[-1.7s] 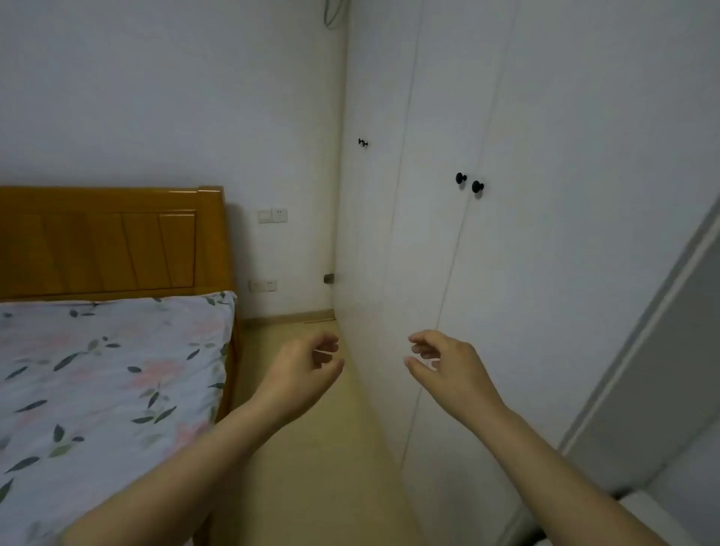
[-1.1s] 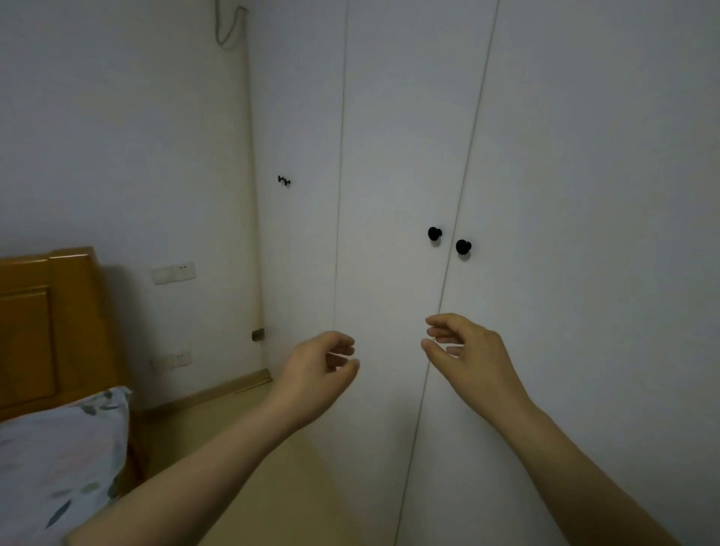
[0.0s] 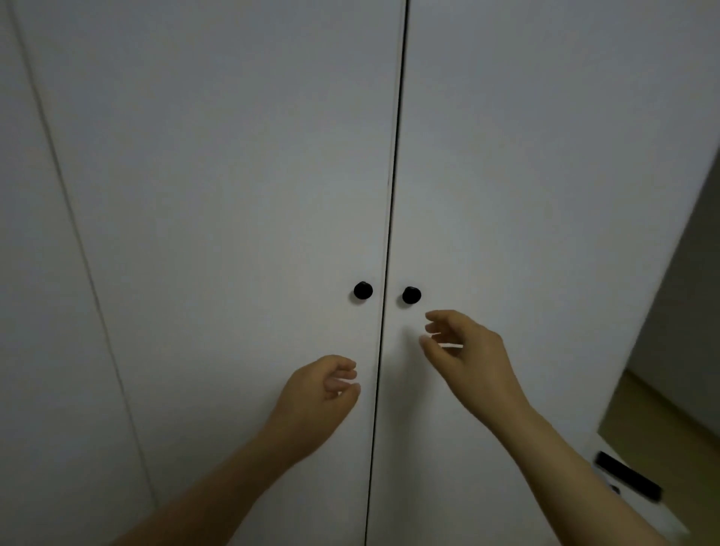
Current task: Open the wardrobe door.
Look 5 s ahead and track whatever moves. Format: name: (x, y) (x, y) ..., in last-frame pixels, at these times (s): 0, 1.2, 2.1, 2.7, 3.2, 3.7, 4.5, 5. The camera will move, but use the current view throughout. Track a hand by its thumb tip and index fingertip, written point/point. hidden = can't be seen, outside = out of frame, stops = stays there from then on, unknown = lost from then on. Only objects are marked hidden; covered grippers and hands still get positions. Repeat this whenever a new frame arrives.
white wardrobe door with black knob: (523, 270) (539, 263) (563, 304) (564, 315) (645, 357) outside outside outside
left hand: (354, 380)/(356, 362) (348, 335)/(351, 323) (457, 278)/(464, 267) (440, 306)/(444, 281) (461, 441)/(462, 414) outside/(649, 534) outside (527, 456)/(531, 441)
right hand: (423, 335)/(424, 312) (419, 337)/(420, 310) (403, 438)/(517, 393) (418, 443)/(522, 393) (516, 544)/(621, 453) outside outside (667, 525)/(666, 515)

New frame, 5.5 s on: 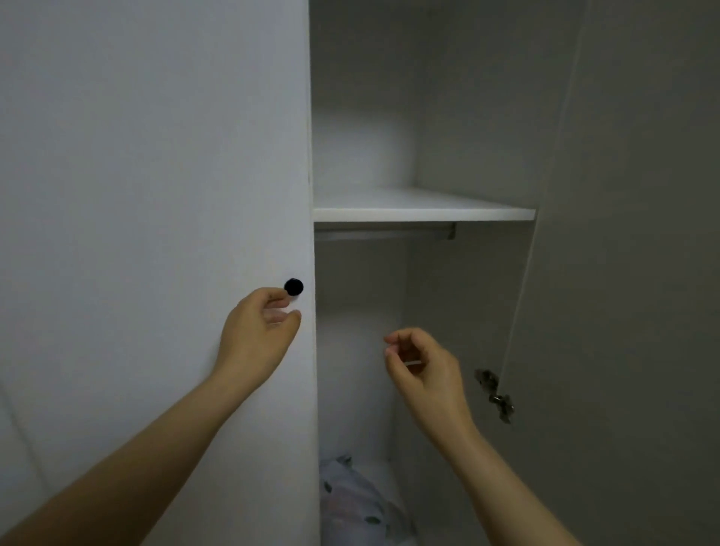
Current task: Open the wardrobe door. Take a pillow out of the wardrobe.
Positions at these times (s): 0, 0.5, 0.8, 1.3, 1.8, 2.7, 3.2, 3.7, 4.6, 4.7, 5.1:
white wardrobe door with black knob: (152, 281) (177, 281) (192, 298) (161, 324) (51, 369) outside outside outside stops
left hand: (293, 308)/(287, 289) (312, 290)/(304, 281) (318, 304)/(302, 302) (290, 355)/(252, 369) (155, 465)/(91, 498) unknown
right hand: (388, 349)/(384, 344) (404, 326)/(403, 320) (405, 338)/(406, 332) (346, 366)/(341, 361) (264, 401)/(255, 398) outside outside (41, 516)/(13, 521) (361, 457)/(356, 453) (358, 466)/(353, 462) (340, 499)/(336, 488)

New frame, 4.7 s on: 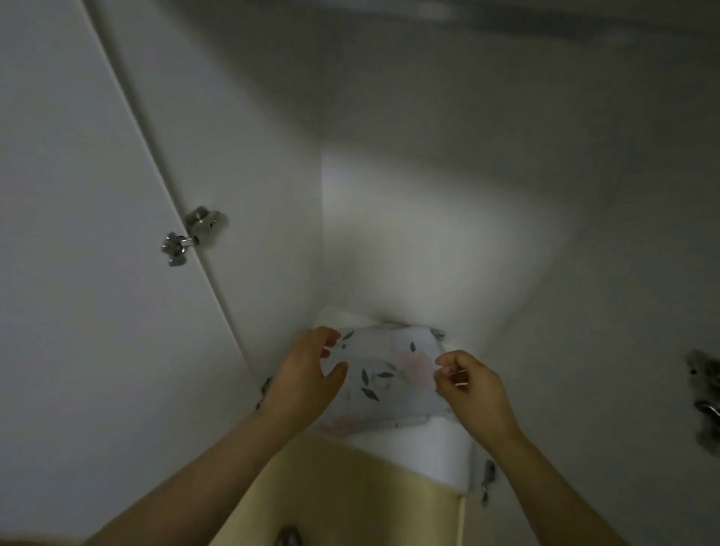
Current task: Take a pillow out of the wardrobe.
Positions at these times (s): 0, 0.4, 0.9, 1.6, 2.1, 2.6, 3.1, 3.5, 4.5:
floral pillow: (374, 379) (374, 379) (374, 379) (374, 379) (366, 373) (366, 370) (371, 371) (376, 376) (366, 326)
left hand: (344, 356)/(338, 333) (337, 360)/(334, 346) (349, 385)/(344, 373) (354, 413)/(346, 398) (364, 414)/(353, 384) (363, 400)/(355, 396) (361, 377)/(355, 386) (362, 356)/(356, 361) (343, 252)/(323, 279)
right hand: (439, 373)/(435, 366) (409, 383)/(409, 371) (408, 394)/(410, 382) (391, 411)/(396, 397) (386, 410)/(390, 381) (381, 391)/(387, 391) (387, 370)/(393, 383) (387, 355)/(401, 364) (397, 259)/(436, 291)

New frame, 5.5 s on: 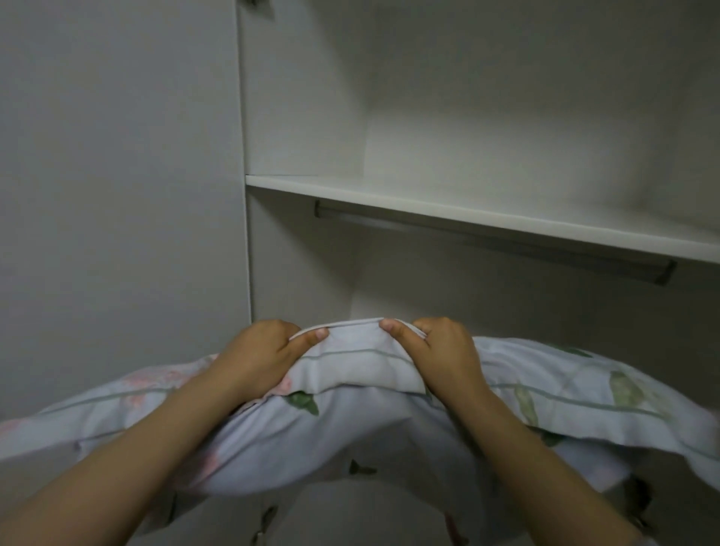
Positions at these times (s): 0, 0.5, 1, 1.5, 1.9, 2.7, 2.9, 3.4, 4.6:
white wardrobe door with black knob: (118, 225) (118, 225) (118, 225) (113, 237) (122, 252) (183, 271) (235, 270) (297, 256) (316, 242)
floral pillow: (366, 417) (234, 467) outside outside outside outside outside (343, 538) (375, 510)
left hand: (324, 325)/(289, 358) (168, 362)/(128, 406) outside outside outside (182, 353)/(163, 337) (256, 349)/(226, 305) (359, 332)/(317, 281) (398, 314)/(369, 275)
right hand: (386, 322)/(429, 354) (246, 344)/(305, 372) (101, 407)/(173, 421) (76, 414)/(143, 428) (112, 420)/(176, 441) (246, 444)/(302, 470) (283, 446)/(343, 476) (373, 427)/(422, 469) (406, 410)/(445, 461)

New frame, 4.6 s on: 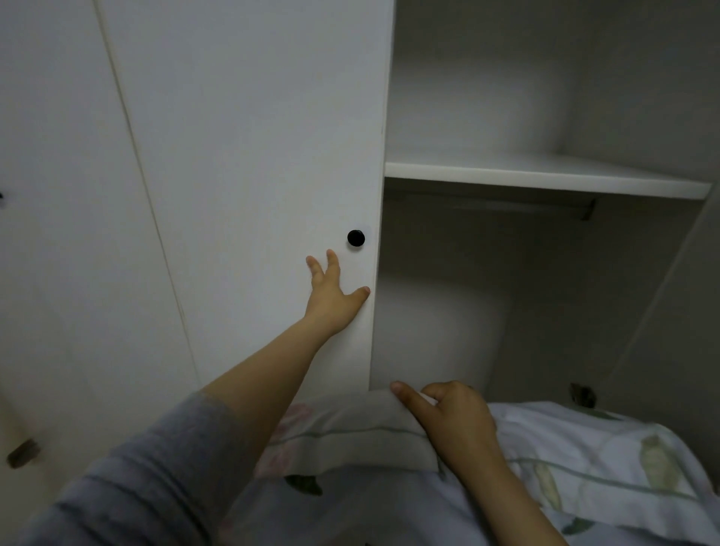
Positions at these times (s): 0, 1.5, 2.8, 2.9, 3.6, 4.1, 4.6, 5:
white wardrobe door with black knob: (686, 338) (686, 338) outside outside (603, 362) (510, 289) (484, 280) (475, 280)
white wardrobe door with black knob: (264, 220) (278, 256) stops
floral pillow: (382, 484) outside outside outside outside (267, 533) (282, 477) (286, 466)
left hand: (367, 285)/(330, 249) (470, 545)/outside outside outside (305, 536)/outside (289, 448)/(255, 462) (293, 411)/(266, 424) (296, 406)/(269, 420)
right hand: (396, 381)/(440, 420) outside outside outside outside (361, 438)/(374, 446) (357, 398)/(373, 393) (359, 384)/(375, 378)

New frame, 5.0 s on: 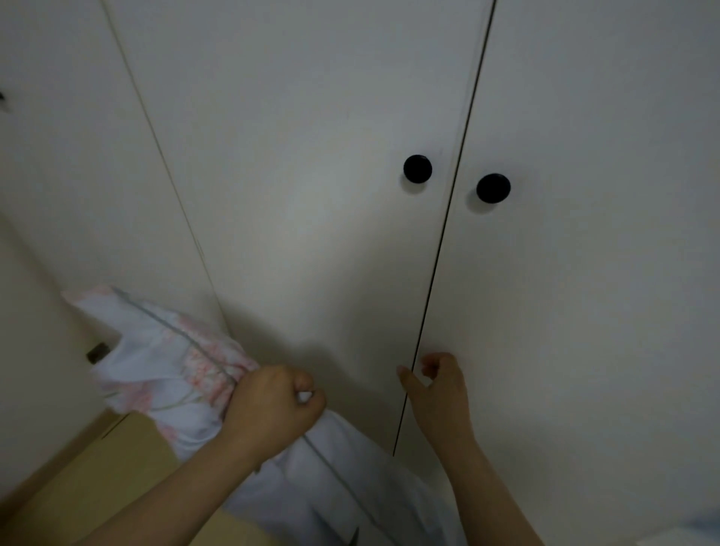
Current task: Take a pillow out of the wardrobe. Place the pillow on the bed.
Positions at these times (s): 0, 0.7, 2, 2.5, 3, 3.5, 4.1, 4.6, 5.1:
floral pillow: (298, 467) (268, 508) outside outside outside outside outside outside outside
left hand: (317, 391)/(283, 405) (234, 418)/(205, 453) unknown
right hand: (401, 366)/(423, 359) (332, 422)/(331, 423) outside outside outside outside outside outside outside

